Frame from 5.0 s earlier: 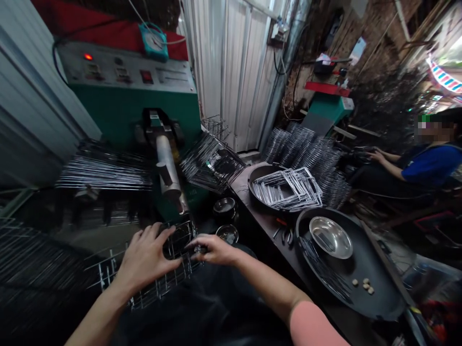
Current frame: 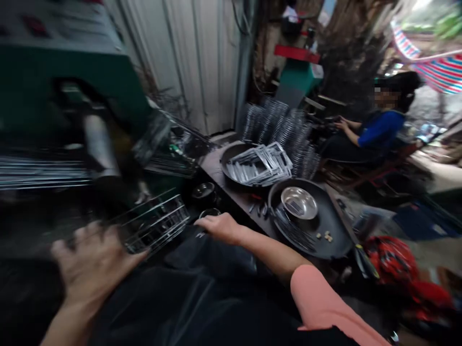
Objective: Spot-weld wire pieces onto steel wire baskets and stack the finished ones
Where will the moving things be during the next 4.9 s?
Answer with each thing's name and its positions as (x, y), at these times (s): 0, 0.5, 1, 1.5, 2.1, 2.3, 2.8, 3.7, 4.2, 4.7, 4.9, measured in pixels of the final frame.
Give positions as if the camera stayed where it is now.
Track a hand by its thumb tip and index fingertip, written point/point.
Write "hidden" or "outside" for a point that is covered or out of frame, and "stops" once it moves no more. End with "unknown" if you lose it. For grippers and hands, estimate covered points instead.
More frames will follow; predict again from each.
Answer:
steel wire basket: (148, 226) (145, 228) (148, 228) (148, 227) (149, 224) (147, 223) (145, 214) (139, 212) (132, 224) (121, 250) (116, 252)
bunch of short wire pieces: (201, 229) (148, 238) (150, 234) (150, 229) (149, 223) (148, 223) (156, 202) (210, 219) (216, 216) (192, 229) (168, 220)
left hand: (136, 244)/(113, 230) (140, 245)/(119, 226) (139, 241)/(120, 222) (135, 236)/(120, 215) (137, 229)/(124, 211) (136, 226)/(124, 207) (137, 216)/(119, 200) (116, 221)/(85, 212) (109, 234)/(85, 220) (139, 248)/(119, 222) (146, 242)/(133, 214)
right hand: (205, 228)/(197, 225) (152, 238)/(151, 239) (158, 239)/(154, 240) (155, 232)/(154, 233) (154, 225)/(152, 226) (154, 220)/(152, 222) (158, 205)/(154, 205) (208, 218)/(208, 217) (212, 211)/(213, 210) (187, 240)/(184, 233) (160, 234)/(156, 230)

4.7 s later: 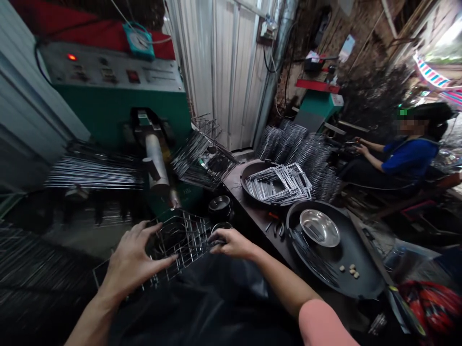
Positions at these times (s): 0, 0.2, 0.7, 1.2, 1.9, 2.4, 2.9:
steel wire basket: (157, 252) (154, 253) (134, 264) (132, 262) (139, 257) (140, 255) (143, 245)
bunch of short wire pieces: (216, 241) (197, 230) (184, 238) (183, 244) (182, 232) (181, 233) (182, 220)
left hand: (172, 252)/(159, 226) (177, 248)/(170, 220) (166, 251)/(163, 224) (162, 247)/(163, 223) (165, 238)/(164, 215) (164, 234)/(164, 213) (165, 224)/(163, 207)
right hand: (211, 251)/(208, 244) (190, 241)/(187, 238) (175, 243)/(169, 245) (177, 249)/(172, 247) (175, 238)/(173, 237) (175, 235)/(172, 234) (174, 226)/(172, 221)

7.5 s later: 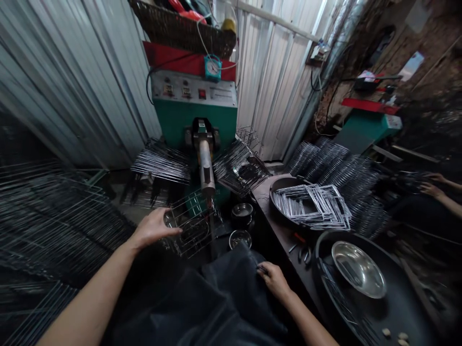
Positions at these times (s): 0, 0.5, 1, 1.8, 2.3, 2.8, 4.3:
steel wire basket: (188, 225) (202, 244) (206, 239) (208, 236) (207, 235) (207, 233) (208, 217)
bunch of short wire pieces: (261, 270) (214, 245) (209, 243) (211, 236) (212, 234) (212, 226) (246, 265)
left hand: (180, 229)/(171, 211) (192, 256)/(189, 230) (198, 245)/(194, 221) (198, 239)/(197, 217) (201, 238)/(198, 216) (200, 231)/(199, 211) (202, 211)/(195, 197)
right hand: (258, 271)/(255, 272) (215, 260)/(214, 251) (215, 250)/(211, 250) (216, 242)/(212, 242) (216, 239)/(212, 239) (215, 233)/(212, 233) (245, 265)/(239, 263)

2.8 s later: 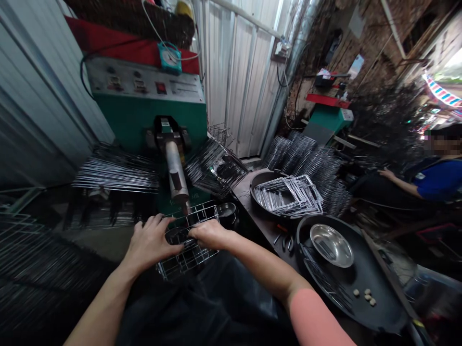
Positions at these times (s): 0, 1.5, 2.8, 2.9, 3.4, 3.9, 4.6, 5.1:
steel wire basket: (186, 242) (186, 225) (193, 237) (193, 237) (191, 239) (186, 240) (185, 234) (185, 266)
wire grid welding jig: hidden hidden hidden hidden hidden hidden (188, 218) (189, 230)
bunch of short wire pieces: (191, 234) (234, 265) (236, 263) (236, 264) (236, 264) (208, 201) (202, 205) (198, 207)
left hand: (178, 241)/(174, 221) (177, 220)/(167, 206) (180, 237)/(173, 218) stops
right hand: (195, 241)/(192, 241) (232, 266)/(227, 264) (233, 265)/(228, 264) (233, 265)/(228, 264) (234, 266)/(228, 265) (206, 205)/(205, 205) (192, 198)/(189, 200) (200, 212)/(204, 213)

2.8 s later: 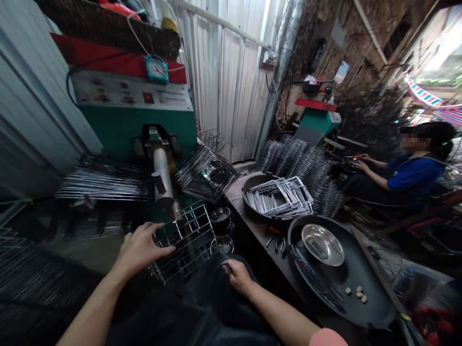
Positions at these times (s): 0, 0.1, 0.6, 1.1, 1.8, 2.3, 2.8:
steel wire basket: (182, 243) (182, 244) (179, 246) (174, 247) (174, 241) (172, 273) outside
wire grid welding jig: hidden hidden hidden hidden (177, 224) (178, 236) (168, 266)
bunch of short wire pieces: (227, 268) (227, 269) (228, 269) (197, 207) (191, 210) (186, 213) (191, 230)
right hand: (225, 270)/(219, 269) (225, 270)/(219, 270) (225, 271)/(220, 270) (194, 210)/(194, 210) (181, 204)/(179, 206) (189, 218)/(193, 219) (181, 236)/(196, 238)

